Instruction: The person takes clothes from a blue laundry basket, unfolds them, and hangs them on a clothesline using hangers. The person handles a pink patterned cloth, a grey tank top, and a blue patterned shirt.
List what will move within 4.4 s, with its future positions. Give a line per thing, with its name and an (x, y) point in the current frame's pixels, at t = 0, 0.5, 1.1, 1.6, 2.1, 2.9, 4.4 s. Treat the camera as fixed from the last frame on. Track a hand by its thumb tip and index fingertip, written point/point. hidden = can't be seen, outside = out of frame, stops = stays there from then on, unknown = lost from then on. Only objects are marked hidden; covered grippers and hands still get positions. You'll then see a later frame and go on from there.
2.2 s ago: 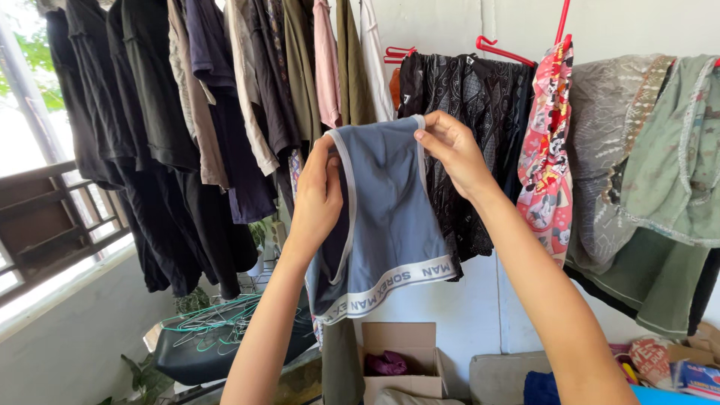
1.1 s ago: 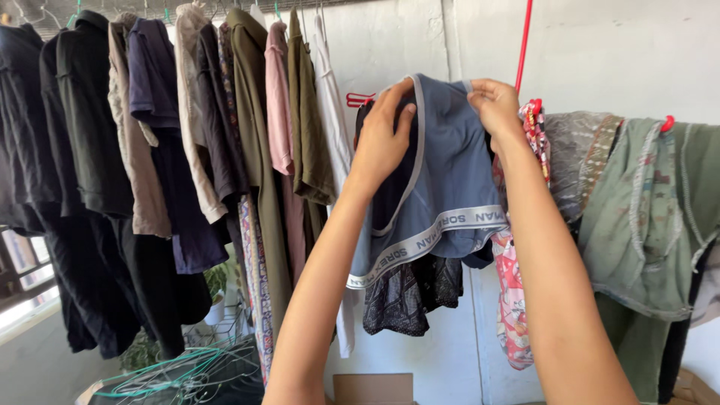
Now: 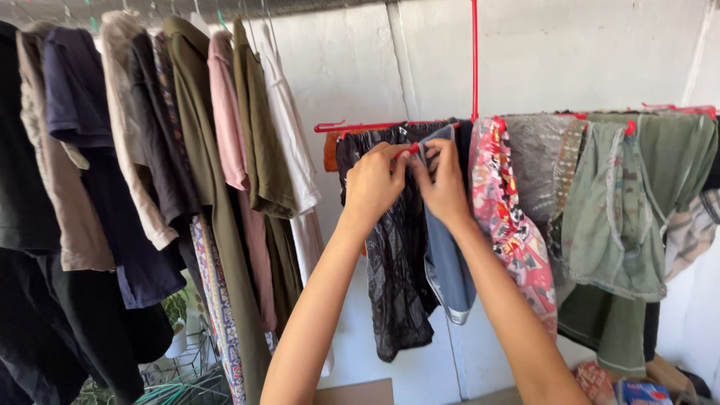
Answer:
grey-blue briefs with lettered waistband: (447, 242) (415, 264) (392, 264) (408, 264) (410, 267) (507, 338) (507, 338)
left hand: (405, 153)/(408, 150) (406, 181)/(407, 164) (388, 184)/(390, 170) (387, 190)/(390, 174) (403, 185)/(399, 168) outside outside
right hand: (421, 158)/(431, 147) (402, 221)/(412, 219) (415, 260)/(421, 248) (434, 291)/(430, 284) (454, 327)/(443, 332) outside outside

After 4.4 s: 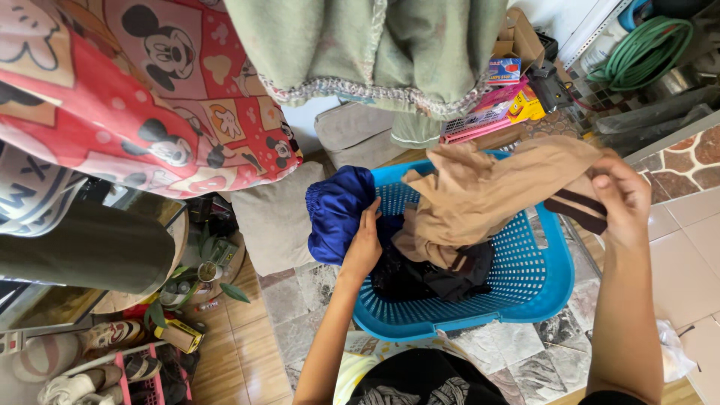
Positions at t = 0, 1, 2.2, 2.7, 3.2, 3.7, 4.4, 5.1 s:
blue patterned shirt: hidden hidden (400, 233) (422, 194) (396, 237) (351, 243) (191, 328) outside
tan garment with brown stripes: (495, 197) (455, 224) stops
left hand: (371, 240)/(377, 200) (370, 238)/(377, 204) (371, 236)/(380, 206) (402, 247)/(396, 215) (370, 221)/(381, 207) (246, 255)/(258, 256) (162, 381)/(133, 358) outside
right hand: (584, 179)/(579, 177) (372, 242)/(370, 236) (415, 204)/(420, 204) (488, 164)/(482, 139) (434, 231)/(426, 206) (415, 205)/(413, 195) (180, 296)/(168, 281) (141, 402)/(139, 391)

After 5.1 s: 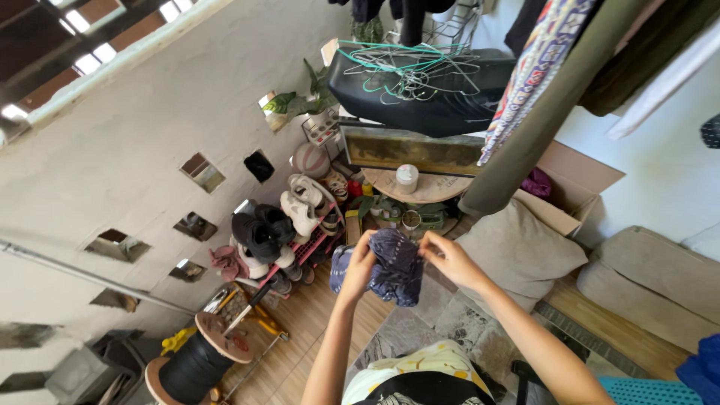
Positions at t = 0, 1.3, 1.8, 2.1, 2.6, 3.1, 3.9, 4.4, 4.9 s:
blue patterned shirt: (385, 268) (382, 190) (365, 147) (379, 160) (407, 192) (386, 229) (434, 305) (466, 361) (432, 354)
left hand: (382, 245)/(387, 238) (335, 199)/(335, 188) (351, 200)/(349, 169) (362, 181)/(368, 174) (354, 165)/(366, 169) (424, 243)/(436, 247) (471, 247)/(476, 259) (460, 273)/(447, 266) (455, 332)/(463, 327)
right hand: (418, 257)/(421, 250) (390, 156)/(377, 149) (388, 137)/(380, 112) (400, 140)/(396, 117) (481, 176)/(482, 169) (393, 251)/(394, 246) (440, 355)/(460, 352) outside (487, 363)/(505, 359)

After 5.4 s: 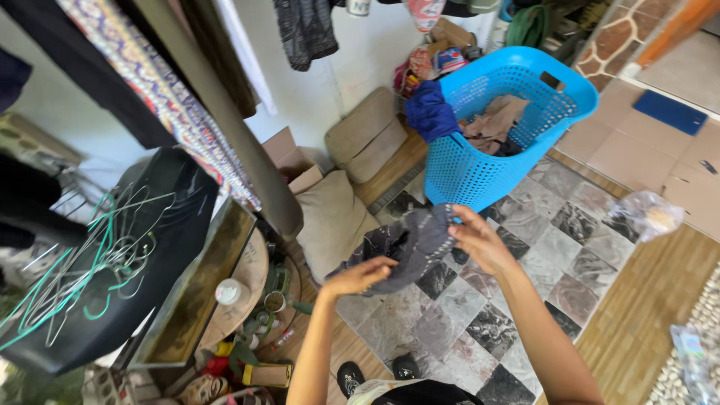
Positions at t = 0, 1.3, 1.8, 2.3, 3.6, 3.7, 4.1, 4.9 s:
blue patterned shirt: (403, 250) (293, 294) (271, 275) (202, 355) (97, 393) (97, 400) outside (123, 382)
green wire hanger: hidden hidden hidden hidden (39, 280) (33, 287) outside (82, 311)
left hand: (387, 270)/(393, 266) (272, 298)/(251, 280) (219, 341)/(213, 341) (116, 385)/outside (57, 393)/(72, 398) (56, 394)/(71, 397) (51, 404)/(50, 396) (89, 374)/(69, 379)
right hand: (452, 233)/(447, 212) (311, 251)/(304, 253) (291, 180)/(288, 184) (268, 235)/(281, 237) (60, 283)/(61, 284) (49, 287)/(50, 286) (39, 289)/(19, 293) (134, 353)/(106, 339)

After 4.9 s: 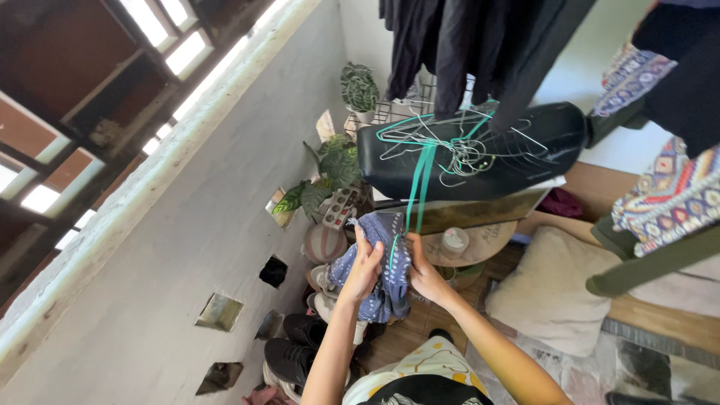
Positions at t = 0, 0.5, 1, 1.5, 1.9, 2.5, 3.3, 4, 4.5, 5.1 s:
blue patterned shirt: (380, 268) (470, 312) (536, 374) outside outside (535, 401) (451, 318) (409, 301) (419, 315) (465, 308)
green wire hanger: (416, 202) (542, 225) (661, 355) outside outside (563, 357) (539, 294) (398, 237) (414, 243) (488, 241)
left hand: (380, 244)/(361, 221) (408, 295)/(411, 274) (427, 304)/(435, 292) (459, 348)/(466, 349) (511, 384)/(520, 370) (559, 399)/(569, 395) (485, 280)/(482, 275) (350, 242)/(348, 238) (373, 250)/(372, 242) (392, 247)/(394, 238)
right hand: (404, 261)/(405, 234) (542, 270)/(541, 266) (647, 383)/(663, 377) outside outside (572, 361)/(570, 354) (472, 313)/(487, 293) (496, 286)/(503, 283) (452, 286)/(459, 276) (541, 259)/(538, 256)

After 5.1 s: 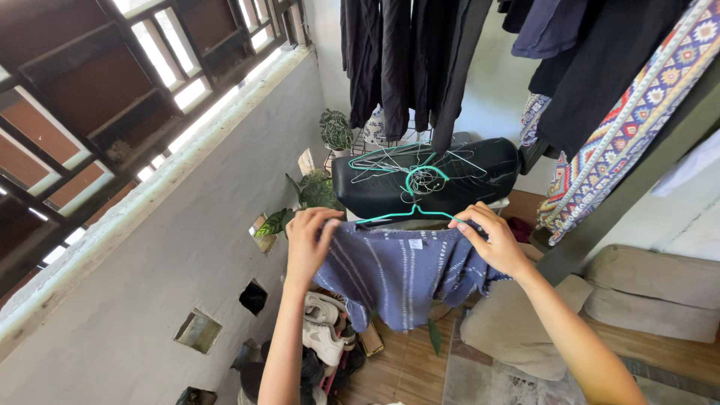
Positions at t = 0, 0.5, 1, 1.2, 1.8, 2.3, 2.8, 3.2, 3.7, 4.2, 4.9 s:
blue patterned shirt: (399, 272) (409, 291) (374, 281) (361, 272) (301, 191) (253, 105) (297, 50) (300, 6) outside outside outside
green wire hanger: (414, 216) (385, 215) (354, 211) (345, 201) (301, 71) outside outside outside outside outside outside
left hand: (337, 224)/(339, 218) (342, 232)/(343, 238) (311, 228)/(315, 231) (300, 222)/(307, 225) (286, 109)/(294, 116) outside outside outside outside outside outside
right hand: (457, 228)/(455, 226) (482, 232)/(485, 210) (479, 208)/(469, 199) (438, 201)/(432, 194) (343, 85)/(343, 76) outside outside outside outside outside outside

